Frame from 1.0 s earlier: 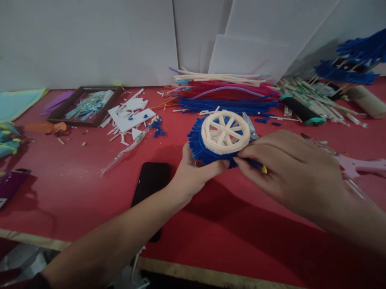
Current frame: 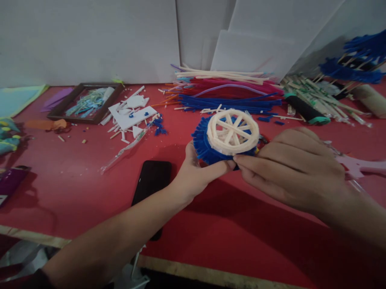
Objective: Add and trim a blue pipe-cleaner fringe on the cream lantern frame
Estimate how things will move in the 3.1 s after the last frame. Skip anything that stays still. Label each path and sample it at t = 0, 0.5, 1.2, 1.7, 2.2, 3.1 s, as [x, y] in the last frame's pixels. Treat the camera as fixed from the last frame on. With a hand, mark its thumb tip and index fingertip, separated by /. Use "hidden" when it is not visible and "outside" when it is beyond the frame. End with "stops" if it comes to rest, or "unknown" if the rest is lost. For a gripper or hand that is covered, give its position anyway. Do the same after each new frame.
left hand: [240, 164]/[209, 140] [240, 155]/[217, 135] [241, 158]/[206, 139] [244, 164]/[211, 138] [241, 156]/[216, 132] [240, 161]/[210, 134]
right hand: [241, 162]/[238, 167] [249, 166]/[242, 166] [249, 153]/[248, 157] [252, 151]/[251, 163] [250, 151]/[246, 154] [247, 154]/[246, 161]

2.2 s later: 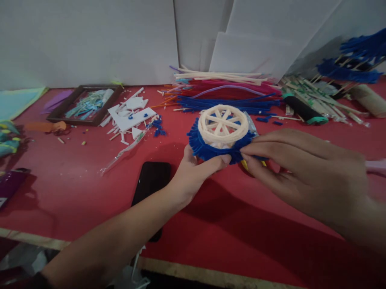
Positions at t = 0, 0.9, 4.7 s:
cream lantern frame with blue fringe: [222, 136] [223, 139] [227, 142]
pink hot glue gun: [374, 167] [374, 167] [319, 204]
left hand: [240, 156]/[215, 133] [238, 162]/[209, 135] [237, 163]/[199, 135]
right hand: [249, 152]/[245, 155] [245, 154]/[245, 161] [290, 191]/[284, 181]

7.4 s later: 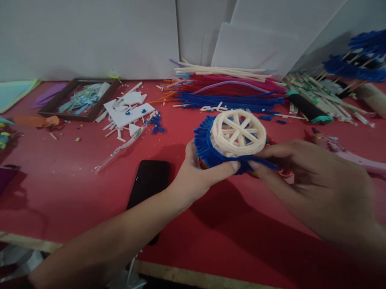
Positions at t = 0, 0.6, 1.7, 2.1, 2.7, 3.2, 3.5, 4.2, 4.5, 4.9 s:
cream lantern frame with blue fringe: [232, 141] [235, 146] [230, 138] [235, 141] [234, 140] [235, 141] [240, 147] [238, 154] [237, 152] [238, 149]
left hand: [243, 162]/[214, 135] [257, 167]/[243, 142] [250, 165]/[206, 126] [245, 170]/[202, 127] [245, 168]/[206, 134] [244, 165]/[209, 134] [248, 166]/[230, 146] [253, 199]/[228, 186] [237, 182]/[233, 186] [232, 175]/[233, 179]
right hand: [257, 160]/[252, 158] [269, 168]/[252, 172] [251, 164]/[247, 171] [252, 167]/[263, 174] [246, 164]/[245, 168] [249, 164]/[260, 176] [259, 169]/[254, 176] [244, 172]/[246, 179] [245, 169]/[244, 173] [242, 168]/[242, 170]

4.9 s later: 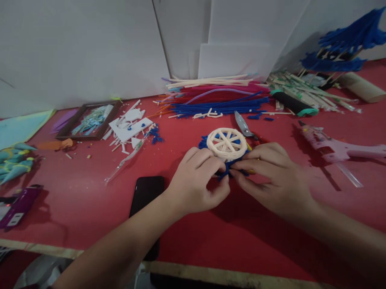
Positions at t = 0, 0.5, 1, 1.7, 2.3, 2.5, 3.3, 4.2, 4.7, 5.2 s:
left hand: [223, 174]/[224, 178] [225, 167]/[223, 170] [219, 169]/[220, 176] [214, 166]/[212, 175] [229, 171]/[221, 171] [225, 168]/[220, 170] [215, 168]/[211, 175] [216, 169]/[215, 173] [216, 169]/[218, 172] [221, 176]/[217, 175]
right hand: [232, 167]/[232, 168] [234, 164]/[233, 167] [232, 166]/[233, 168] [232, 164]/[233, 167] [232, 165]/[231, 167] [232, 165]/[233, 167] [232, 165]/[234, 170] [229, 179]/[229, 174] [230, 172]/[226, 173] [237, 176]/[222, 173]

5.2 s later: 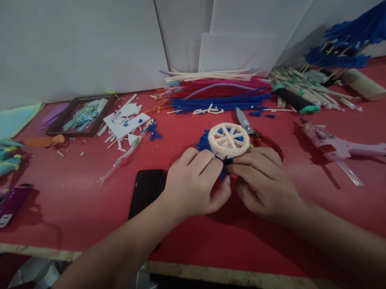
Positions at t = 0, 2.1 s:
cream lantern frame with blue fringe: [227, 146] [235, 147]
left hand: [223, 175]/[218, 174] [210, 160]/[214, 165]

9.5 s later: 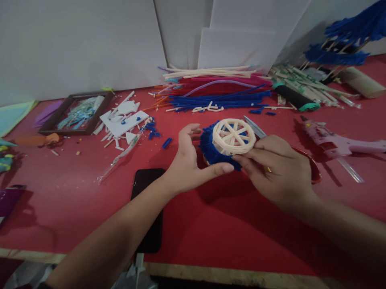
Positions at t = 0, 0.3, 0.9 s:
left hand: [233, 171]/[199, 128] [226, 158]/[202, 131] [225, 156]/[203, 129]
right hand: [236, 154]/[234, 165] [233, 154]/[227, 161] [236, 153]/[234, 164]

